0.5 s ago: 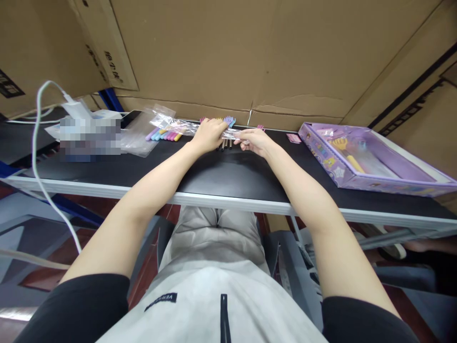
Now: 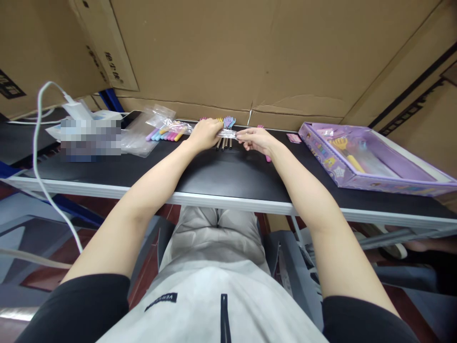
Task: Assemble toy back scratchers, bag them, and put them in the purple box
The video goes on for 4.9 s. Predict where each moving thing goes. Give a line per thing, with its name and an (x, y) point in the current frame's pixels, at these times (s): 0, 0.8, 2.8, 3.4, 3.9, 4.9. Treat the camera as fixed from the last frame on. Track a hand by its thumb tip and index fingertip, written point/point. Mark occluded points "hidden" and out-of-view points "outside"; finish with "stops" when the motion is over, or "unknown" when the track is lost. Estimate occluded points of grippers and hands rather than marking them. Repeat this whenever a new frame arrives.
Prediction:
clear plastic bag: (191, 129) (191, 130) (174, 121) (171, 118) (174, 120) (172, 123)
pink back scratcher with handle: (266, 148) (266, 148) (253, 133) (252, 134) (245, 133) (247, 132)
left hand: (218, 136)/(224, 134) (217, 138)/(222, 137) (202, 131)/(207, 127) (205, 136)/(209, 127) stops
right hand: (232, 139)/(236, 136) (232, 127)/(238, 136) (254, 134)/(259, 133) (254, 133)/(257, 133) (247, 134)/(248, 132) (250, 133)/(251, 133)

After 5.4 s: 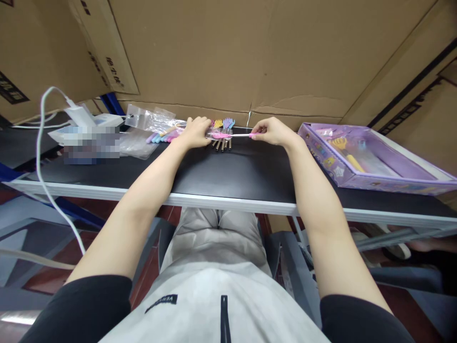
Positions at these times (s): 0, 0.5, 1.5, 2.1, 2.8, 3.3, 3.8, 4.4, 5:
clear plastic bag: (173, 125) (184, 128) (193, 126) (196, 128) (204, 133) (211, 135) (221, 138) (233, 133) (227, 136)
pink back scratcher with handle: (244, 135) (231, 137) (224, 133) (217, 130) (211, 133) (211, 134) (220, 137) (231, 135) (226, 137)
left hand: (208, 139)/(211, 129) (214, 141)/(217, 135) (205, 132)/(208, 129) (202, 133)/(204, 131) (208, 136)/(212, 135) (209, 136)/(215, 135) (216, 137)/(230, 131) (223, 133)/(224, 112) (226, 139)/(231, 129)
right hand: (246, 138)/(250, 137) (235, 140)/(239, 139) (234, 137)/(237, 137) (242, 135)/(250, 138) (236, 138)/(243, 139) (232, 145)/(241, 144) (225, 130)/(237, 142) (225, 135)/(229, 142) (223, 143)/(223, 146)

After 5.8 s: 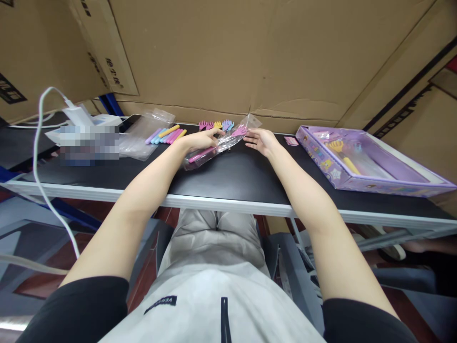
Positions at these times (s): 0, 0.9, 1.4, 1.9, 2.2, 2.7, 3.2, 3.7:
clear plastic bag: (221, 144) (216, 143) (213, 143) (205, 145) (205, 145) (201, 145) stops
pink back scratcher with handle: (218, 146) (209, 145) (203, 147) (198, 146) (196, 146) (191, 147) stops
left hand: (214, 150)/(226, 137) (202, 148)/(216, 140) (199, 147)/(208, 135) unknown
right hand: (248, 131)/(247, 130) (253, 133)/(253, 132) (247, 138)/(246, 135) (247, 138)/(246, 137) (248, 139)/(247, 139) (242, 141)/(242, 141) (238, 142)/(242, 142) (233, 143)/(245, 143)

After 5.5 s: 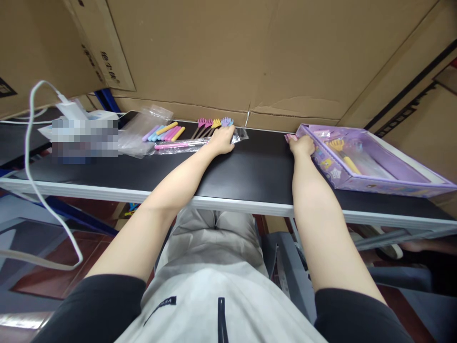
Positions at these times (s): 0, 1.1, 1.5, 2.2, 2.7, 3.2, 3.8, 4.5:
clear plastic bag: (196, 144) (196, 145) (196, 145) (196, 144) (197, 144) (196, 144) (200, 144) (211, 142)
pink back scratcher with handle: (186, 146) (186, 146) (186, 146) (186, 146) (187, 145) (187, 145) (191, 145) (207, 144)
small pink label card: hidden (242, 126) (241, 127) (239, 133) (240, 136) (238, 134) (240, 135) (250, 133)

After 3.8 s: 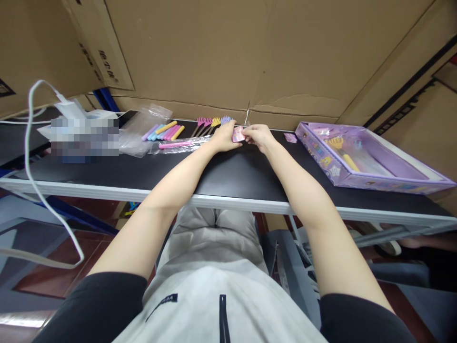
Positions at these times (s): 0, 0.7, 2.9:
clear plastic bag: (200, 143) (210, 141) (206, 115)
pink back scratcher with handle: (191, 144) (207, 142) (207, 117)
small pink label card: (239, 133) (249, 132) (180, 91)
left hand: (237, 145)/(239, 126) (233, 144)/(233, 132) (207, 108)/(201, 106)
right hand: (240, 134)/(244, 133) (254, 130)/(256, 128) (224, 140)/(224, 126)

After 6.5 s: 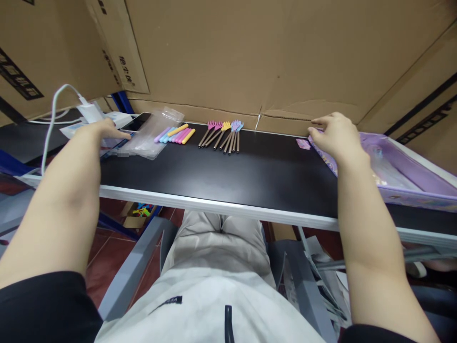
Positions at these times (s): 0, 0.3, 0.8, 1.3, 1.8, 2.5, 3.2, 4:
pink claw on bare metal rod: (206, 133) (206, 133) (206, 133) (206, 133) (206, 133) (242, 135) (249, 147) (252, 145)
right hand: (310, 128)/(311, 123) (295, 134)/(293, 128) (273, 140)/(272, 135) (266, 153)/(263, 148) (265, 153)/(263, 148) (252, 146)/(246, 125) (253, 147)/(247, 147) (252, 146)/(246, 145)

